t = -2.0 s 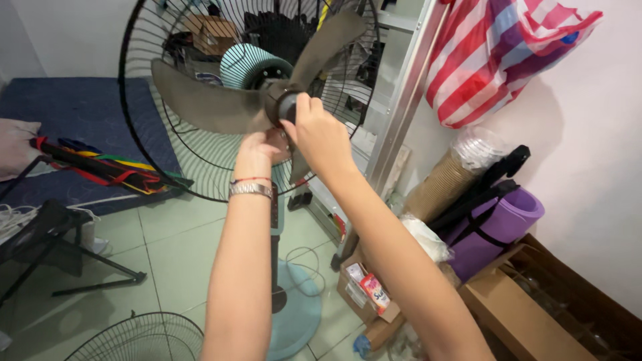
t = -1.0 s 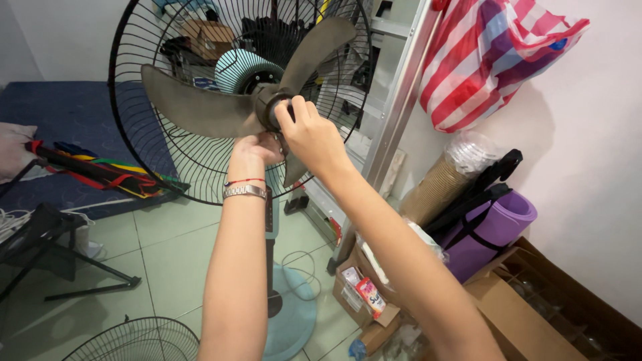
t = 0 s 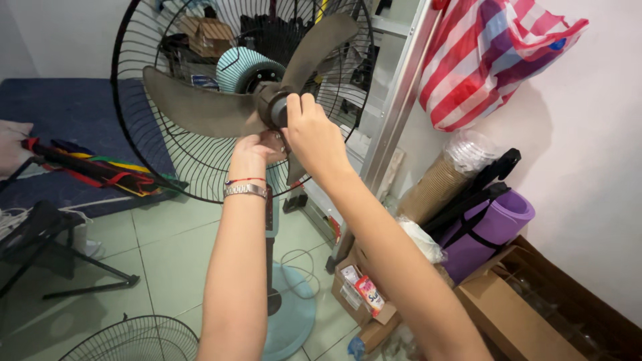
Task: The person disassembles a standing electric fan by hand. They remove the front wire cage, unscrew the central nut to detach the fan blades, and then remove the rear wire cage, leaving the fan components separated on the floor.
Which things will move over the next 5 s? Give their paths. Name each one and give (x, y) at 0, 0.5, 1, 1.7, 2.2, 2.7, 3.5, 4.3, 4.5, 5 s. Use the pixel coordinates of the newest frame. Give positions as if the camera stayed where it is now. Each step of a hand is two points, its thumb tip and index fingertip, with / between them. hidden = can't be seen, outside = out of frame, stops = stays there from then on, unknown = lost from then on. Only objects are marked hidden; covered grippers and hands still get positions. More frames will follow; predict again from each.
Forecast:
left hand: (262, 103)/(271, 102) (260, 106)/(268, 103) (263, 105)/(272, 102) (262, 105)/(271, 103) (260, 106)/(271, 102) (263, 106)/(275, 101) (265, 109)/(271, 106) (256, 116)/(263, 107) (257, 107)/(266, 104) (264, 102)/(274, 106)
right hand: (279, 127)/(295, 104) (276, 124)/(296, 98) (283, 136)/(307, 125) (293, 146)/(309, 107) (302, 150)/(308, 120) (291, 143)/(308, 111) (283, 131)/(304, 108) (292, 108)/(303, 125) (299, 107)/(308, 121) (285, 110)/(301, 138)

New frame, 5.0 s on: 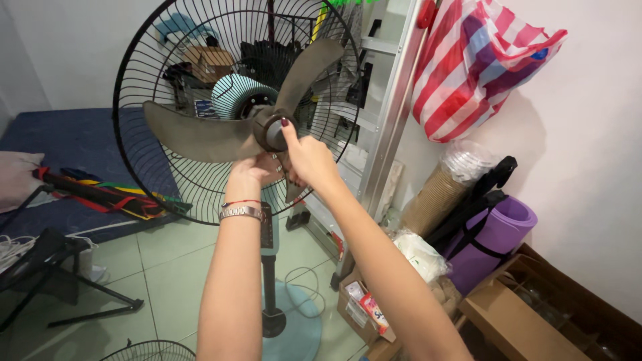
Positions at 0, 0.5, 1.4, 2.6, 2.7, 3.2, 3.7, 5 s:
round grey blade cap: (280, 133) (279, 131) (281, 132) (283, 131) (282, 132) (286, 137) (301, 174) (99, 342)
left hand: (261, 122)/(271, 125) (258, 117)/(270, 122) (258, 135)/(267, 129) (258, 133)/(265, 125) (260, 134)/(266, 126) (262, 128)/(273, 129) (261, 130)/(272, 132) (110, 351)/(89, 333)
right hand: (279, 129)/(297, 154) (285, 145)/(278, 123) (288, 159)/(299, 133) (284, 134)/(303, 135) (274, 145)/(300, 126) (301, 126)/(278, 161) (302, 182)/(306, 161) (193, 315)/(194, 313)

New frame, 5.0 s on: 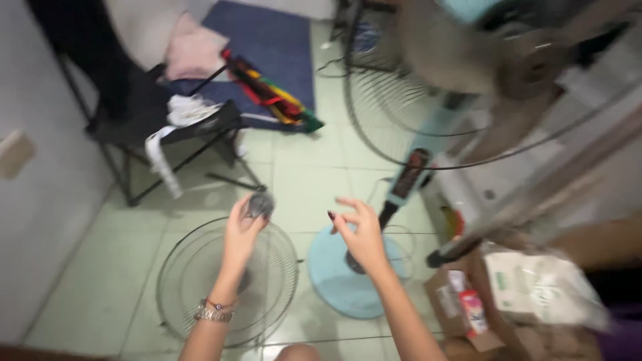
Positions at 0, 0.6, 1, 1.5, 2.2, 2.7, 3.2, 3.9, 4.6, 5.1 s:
round grey blade cap: (259, 206) hidden hidden hidden hidden (199, 322) hidden hidden hidden hidden
translucent grey three-blade fan propeller: (534, 68) (534, 68) (534, 68) (580, 70) (569, 102) (172, 198) (228, 275) (250, 304) hidden hidden
left hand: (265, 217)/(254, 195) (266, 239)/(257, 228) (411, 174)/(395, 141) (464, 83)/(464, 70) (410, 141)/(401, 113) (122, 285)/(114, 281) (201, 320)/(198, 314) (251, 265)/(251, 258) (370, 117)/(356, 88) (363, 117)/(366, 89)
right hand: (334, 223)/(335, 222) (349, 239)/(351, 225) (504, 136)/(584, 110) (521, 122)/(598, 90) (504, 148)/(590, 113) (226, 218)/(219, 176) (252, 293)/(247, 264) (282, 251)/(296, 223) (566, 158)/(611, 151) (507, 65)/(558, 51)

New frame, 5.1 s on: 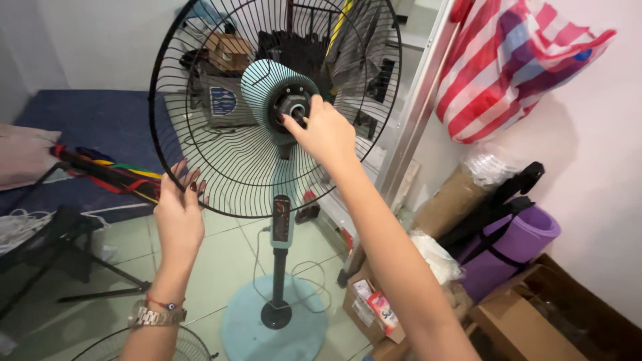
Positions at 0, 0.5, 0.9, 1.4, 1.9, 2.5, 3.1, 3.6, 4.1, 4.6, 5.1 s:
left hand: (188, 187)/(182, 162) (184, 186)/(179, 161) (184, 186)/(180, 163) (185, 186)/(181, 162) (186, 187)/(182, 160) (192, 187)/(188, 162) (193, 189)/(189, 163) (196, 186)/(190, 162) (209, 171)/(187, 135) stops
right hand: (285, 121)/(314, 105) (314, 143)/(334, 115) (293, 139)/(319, 125) (282, 123)/(310, 107) (285, 124)/(308, 104) (289, 123)/(307, 100) (282, 121)/(310, 108) (285, 116)/(313, 105) (289, 116)/(309, 93) (303, 131)/(319, 91) (302, 123)/(305, 99)

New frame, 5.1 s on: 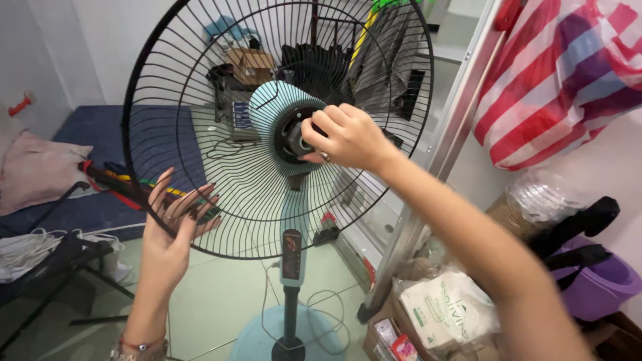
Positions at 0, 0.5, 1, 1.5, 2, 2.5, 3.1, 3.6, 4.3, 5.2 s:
left hand: (191, 211)/(171, 172) (189, 211)/(166, 172) (192, 209)/(170, 169) (192, 207)/(172, 169) (190, 209)/(171, 167) (189, 208)/(171, 166) (184, 215)/(169, 170) (184, 215)/(169, 170) (190, 225)/(171, 178) (189, 228)/(173, 181)
right hand: (305, 155)/(308, 127) (300, 160)/(316, 115) (306, 155)/(310, 120) (316, 156)/(302, 122) (319, 154)/(300, 136) (287, 153)/(323, 122) (300, 167)/(322, 127) (309, 163)/(297, 131) (308, 118)/(333, 163) (313, 148)/(318, 138)

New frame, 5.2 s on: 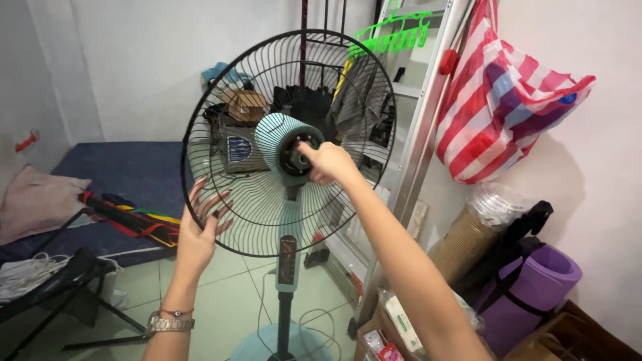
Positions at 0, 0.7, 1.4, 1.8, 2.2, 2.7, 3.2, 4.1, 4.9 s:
dark grey hexagonal lock nut: (302, 156) (305, 156) (312, 160) (319, 169) (297, 220) (212, 291) outside outside outside
left hand: (214, 217)/(204, 181) (214, 215)/(203, 180) (216, 213)/(205, 180) (214, 210)/(204, 180) (209, 225)/(199, 200) (192, 242)/(185, 216) outside/(110, 354) outside outside
right hand: (305, 160)/(309, 154) (307, 141)/(316, 131) (301, 152)/(312, 133) (308, 180)/(309, 156) (290, 226)/(303, 200) (220, 283)/(213, 275) outside outside outside

